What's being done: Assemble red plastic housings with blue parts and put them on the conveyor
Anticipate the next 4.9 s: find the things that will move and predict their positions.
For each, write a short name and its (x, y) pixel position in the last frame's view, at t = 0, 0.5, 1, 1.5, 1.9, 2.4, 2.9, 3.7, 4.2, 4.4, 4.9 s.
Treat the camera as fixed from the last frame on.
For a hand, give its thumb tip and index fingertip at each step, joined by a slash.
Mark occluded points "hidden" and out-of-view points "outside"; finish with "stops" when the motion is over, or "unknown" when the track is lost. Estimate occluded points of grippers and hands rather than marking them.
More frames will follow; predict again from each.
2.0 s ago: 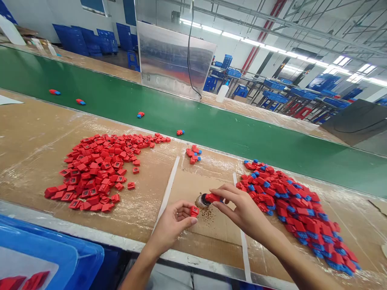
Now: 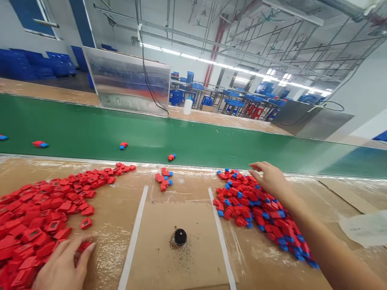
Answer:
red plastic cap: (85, 246) (105, 253) (133, 246) (154, 256) (151, 263) (166, 271) (164, 267) (164, 282) (164, 289) outside (211, 241)
red housing with blue tip: hidden (175, 162) (195, 204) (208, 240) (198, 241) (194, 239) (192, 242) (174, 271) (173, 282) (173, 288) (221, 237)
left hand: (92, 243)/(90, 242) (112, 252)/(114, 240) (138, 247)/(139, 235) (158, 263)/(156, 239) (157, 267)/(161, 245) (168, 281)/(171, 266) (167, 274)/(171, 257) (170, 289)/(177, 271) outside outside (149, 286)/(149, 253)
right hand: (249, 171)/(246, 168) (176, 163)/(172, 163) (193, 206)/(194, 212) (207, 245)/(205, 241) (198, 243)/(193, 239) (193, 244)/(188, 237) (191, 247)/(186, 240) (179, 277)/(170, 267) (178, 287)/outside (178, 289)/outside (226, 240)/(218, 237)

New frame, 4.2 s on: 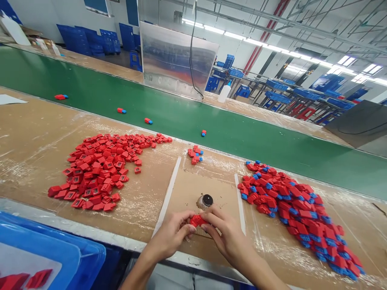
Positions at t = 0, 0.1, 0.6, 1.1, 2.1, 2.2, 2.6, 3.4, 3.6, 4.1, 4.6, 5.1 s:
red plastic cap: (193, 222) (192, 225) (237, 202) hidden hidden hidden hidden hidden hidden hidden hidden hidden
red housing with blue tip: (200, 220) (199, 224) (247, 203) (317, 175) hidden hidden hidden hidden hidden hidden hidden hidden
red plastic cap: hidden hidden hidden (141, 160) (153, 177) (157, 183) (180, 204) (193, 207) (194, 209) (195, 212) (195, 214) (194, 217)
red housing with blue tip: hidden hidden hidden hidden (225, 158) (228, 173) (224, 199) (220, 203) (218, 202) (216, 203) (219, 197) (213, 207)
left hand: (197, 227)/(201, 230) (196, 228)/(200, 232) (184, 214)/(181, 198) (147, 162)/(145, 160) (160, 178)/(159, 174) (165, 184)/(164, 180) (183, 210)/(184, 199) (197, 214)/(197, 202) (197, 215)/(198, 205) (197, 217)/(198, 209) (197, 221)/(198, 213) (196, 224)/(199, 216)
right hand: (205, 223)/(198, 226) (204, 225)/(198, 229) (251, 206)/(244, 201) (314, 171)/(307, 169) (223, 161)/(219, 156) (227, 176)/(222, 171) (225, 203)/(222, 195) (219, 207)/(215, 201) (218, 206)/(214, 201) (216, 207)/(212, 201) (218, 200)/(214, 196) (215, 210)/(211, 203)

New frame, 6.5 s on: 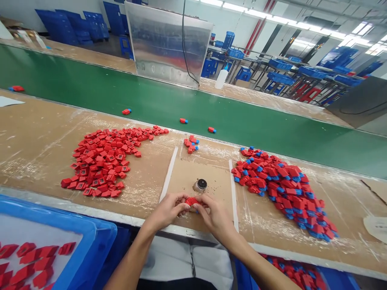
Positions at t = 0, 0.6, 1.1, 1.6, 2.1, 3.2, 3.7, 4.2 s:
red plastic cap: (189, 201) (257, 167) hidden hidden hidden hidden hidden hidden
red housing with blue tip: (195, 201) (265, 168) hidden hidden hidden hidden hidden hidden
red plastic cap: hidden (135, 151) (135, 151) (133, 153) (151, 170) (182, 181) (182, 185) (188, 190)
red housing with blue tip: hidden hidden hidden (224, 129) (223, 173) (217, 183) (209, 185) (210, 179)
left hand: (191, 206)/(195, 207) (148, 147)/(144, 143) unknown
right hand: (195, 204)/(192, 206) (266, 168)/(262, 165) (269, 145)/(271, 146) (220, 128)/(221, 126) (223, 170)/(217, 169) (218, 185)/(213, 179) (209, 187)/(205, 185) (209, 182)/(205, 178)

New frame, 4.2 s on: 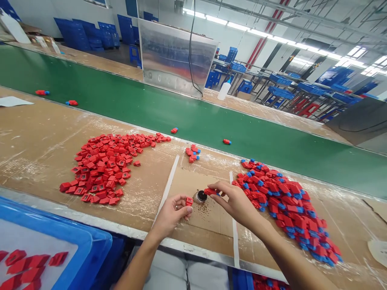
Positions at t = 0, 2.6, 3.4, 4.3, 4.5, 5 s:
red plastic cap: hidden (137, 167) (176, 187) (186, 198) (188, 201) (193, 208)
red housing with blue tip: hidden (247, 146) (222, 189) (208, 195) (209, 192) (201, 203)
left hand: (193, 207)/(192, 202) (140, 168)/(139, 167) (179, 192)/(179, 183) (191, 204)/(190, 198) (191, 207)/(190, 198) (195, 214)/(198, 206)
right hand: (211, 195)/(207, 190) (243, 146)/(244, 144) (223, 192)/(217, 185) (209, 197)/(203, 194) (208, 195)/(204, 191) (204, 205)/(198, 200)

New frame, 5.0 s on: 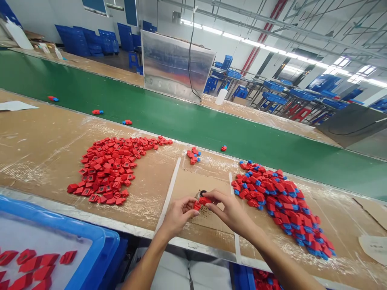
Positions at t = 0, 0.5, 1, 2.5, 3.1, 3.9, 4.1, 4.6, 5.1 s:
red housing with blue tip: (205, 201) (200, 209) (202, 208) hidden hidden hidden hidden hidden hidden
red plastic cap: hidden hidden hidden hidden (174, 186) (195, 205) (195, 207) (195, 209) (198, 209)
red housing with blue tip: hidden hidden hidden (245, 179) (233, 207) (214, 195) (212, 195) (213, 191) (206, 204)
left hand: (199, 212)/(202, 205) (198, 215)/(202, 211) (198, 216)/(202, 203) (180, 138)/(176, 134) (181, 185)/(182, 182) (200, 210)/(200, 205) (200, 212)/(198, 208) (200, 214)/(198, 210) (201, 217)/(204, 207)
right hand: (207, 203)/(202, 198) (202, 210)/(197, 209) (208, 209)/(202, 204) (247, 182)/(239, 181) (233, 209)/(228, 204) (215, 196)/(210, 193) (213, 197)/(208, 195) (214, 193)/(209, 189) (208, 208)/(203, 202)

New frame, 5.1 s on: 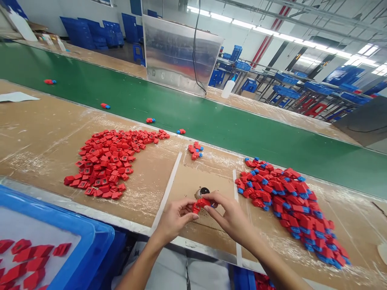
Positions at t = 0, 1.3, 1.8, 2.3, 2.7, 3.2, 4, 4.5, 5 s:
red plastic cap: (197, 207) (253, 176) hidden hidden hidden hidden hidden hidden hidden
red housing with blue tip: (205, 202) (262, 177) (300, 164) hidden hidden hidden hidden hidden hidden
red plastic cap: hidden hidden hidden hidden (166, 132) (168, 138) (192, 200) (194, 204) (195, 206)
red housing with blue tip: hidden hidden hidden (204, 137) (211, 137) (221, 190) (224, 195) (211, 192) (210, 189)
left hand: (199, 216)/(203, 205) (192, 203)/(188, 185) unknown
right hand: (206, 206)/(201, 200) (262, 181)/(256, 175) (298, 164)/(292, 164) (204, 137)/(206, 134) (208, 138)/(208, 137) (223, 194)/(215, 188) (228, 195)/(221, 189) (213, 194)/(206, 193) (213, 190)/(207, 188)

